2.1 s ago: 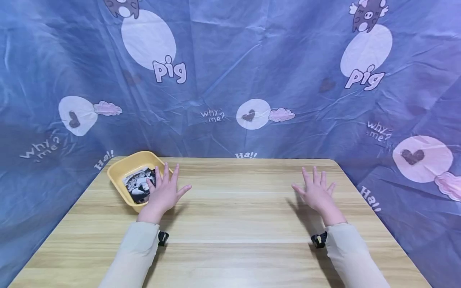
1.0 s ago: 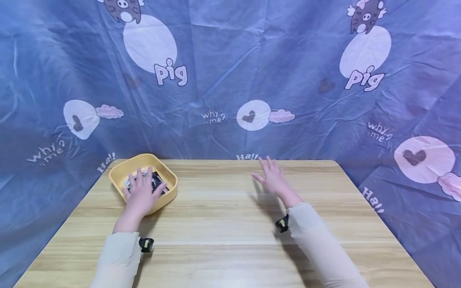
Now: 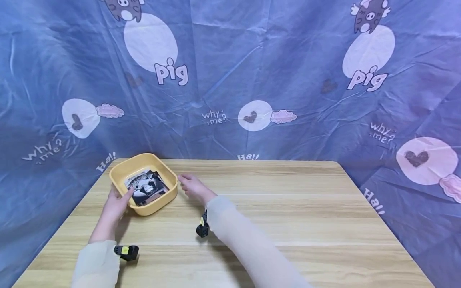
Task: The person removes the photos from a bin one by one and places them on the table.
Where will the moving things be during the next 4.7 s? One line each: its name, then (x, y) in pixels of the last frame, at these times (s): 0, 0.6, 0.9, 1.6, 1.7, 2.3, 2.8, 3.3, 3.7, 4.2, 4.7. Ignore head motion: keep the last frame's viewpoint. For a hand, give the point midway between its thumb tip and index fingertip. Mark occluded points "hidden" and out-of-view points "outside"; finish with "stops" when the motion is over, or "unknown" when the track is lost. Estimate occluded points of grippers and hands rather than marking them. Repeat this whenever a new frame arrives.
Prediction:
yellow plastic bin: (144, 184) (147, 186) (164, 186) (215, 195) (220, 197) (225, 200) stops
black-and-white portrait photo: (145, 186) (145, 186) (145, 186) (145, 186) (145, 186) (145, 186) (145, 186) (220, 199) (217, 201) (217, 200) (219, 197)
right hand: (182, 177) (179, 183) (194, 186) (244, 203) (249, 206) (254, 199) (234, 184) (233, 193) (230, 198) (231, 195) (230, 193)

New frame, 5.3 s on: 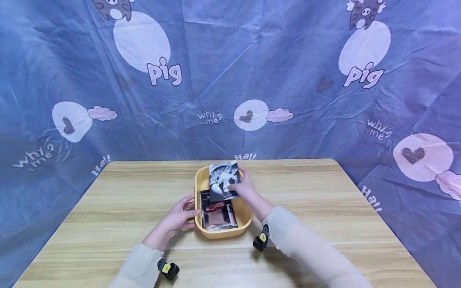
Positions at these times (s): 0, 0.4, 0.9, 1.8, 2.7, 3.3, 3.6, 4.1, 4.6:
black-and-white portrait photo: (225, 181) (257, 169) (260, 174) stops
right hand: (238, 179) (270, 167) (272, 174) (271, 170) (252, 168) (231, 194) (231, 197) (226, 205) (229, 203)

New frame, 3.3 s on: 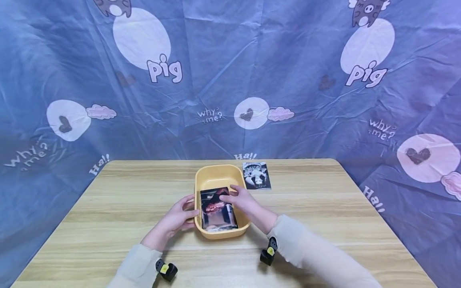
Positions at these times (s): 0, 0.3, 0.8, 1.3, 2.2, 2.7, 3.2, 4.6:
dark red-toned photo: (218, 208) (218, 207) (215, 208) (214, 206) (215, 202) (217, 198) (223, 182) (284, 171)
right hand: (230, 193) (229, 196) (225, 204) (227, 202) (228, 197) (231, 194) (239, 178) (300, 172)

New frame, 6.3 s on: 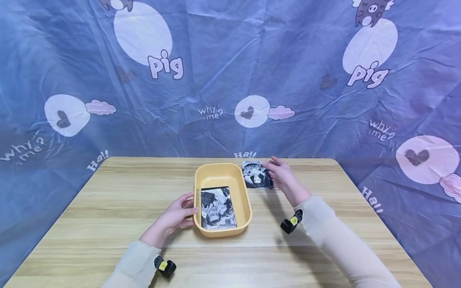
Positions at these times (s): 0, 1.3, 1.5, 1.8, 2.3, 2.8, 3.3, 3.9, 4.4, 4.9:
black-and-white photo of people: (218, 208) (213, 204) (213, 205) (213, 205) (212, 201) (211, 194) (231, 170) (286, 161) (307, 172) (305, 175)
right hand: (273, 161) (227, 195) (226, 197) (227, 196) (226, 195) (225, 190) (248, 170) (301, 162) (323, 174) (321, 176)

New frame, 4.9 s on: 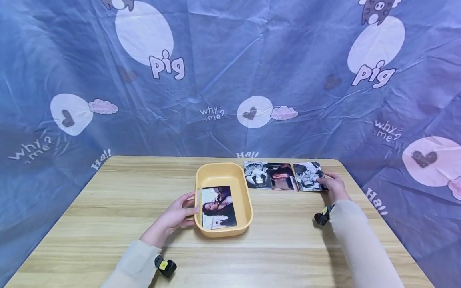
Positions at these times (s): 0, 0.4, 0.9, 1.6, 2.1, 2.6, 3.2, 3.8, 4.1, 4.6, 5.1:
color photo of a woman: (219, 207) (219, 207) (219, 207) (219, 207) (219, 207) (217, 208) (216, 208) (217, 206) (216, 203) (217, 201) (239, 174)

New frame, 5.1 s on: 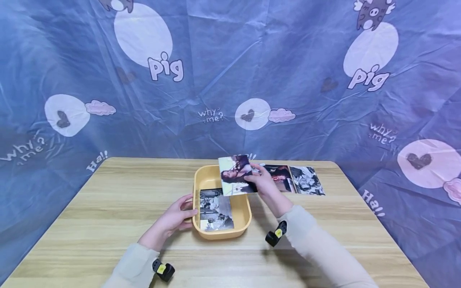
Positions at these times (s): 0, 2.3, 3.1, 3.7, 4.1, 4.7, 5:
color photo of a woman: (238, 175) hidden (334, 188) stops

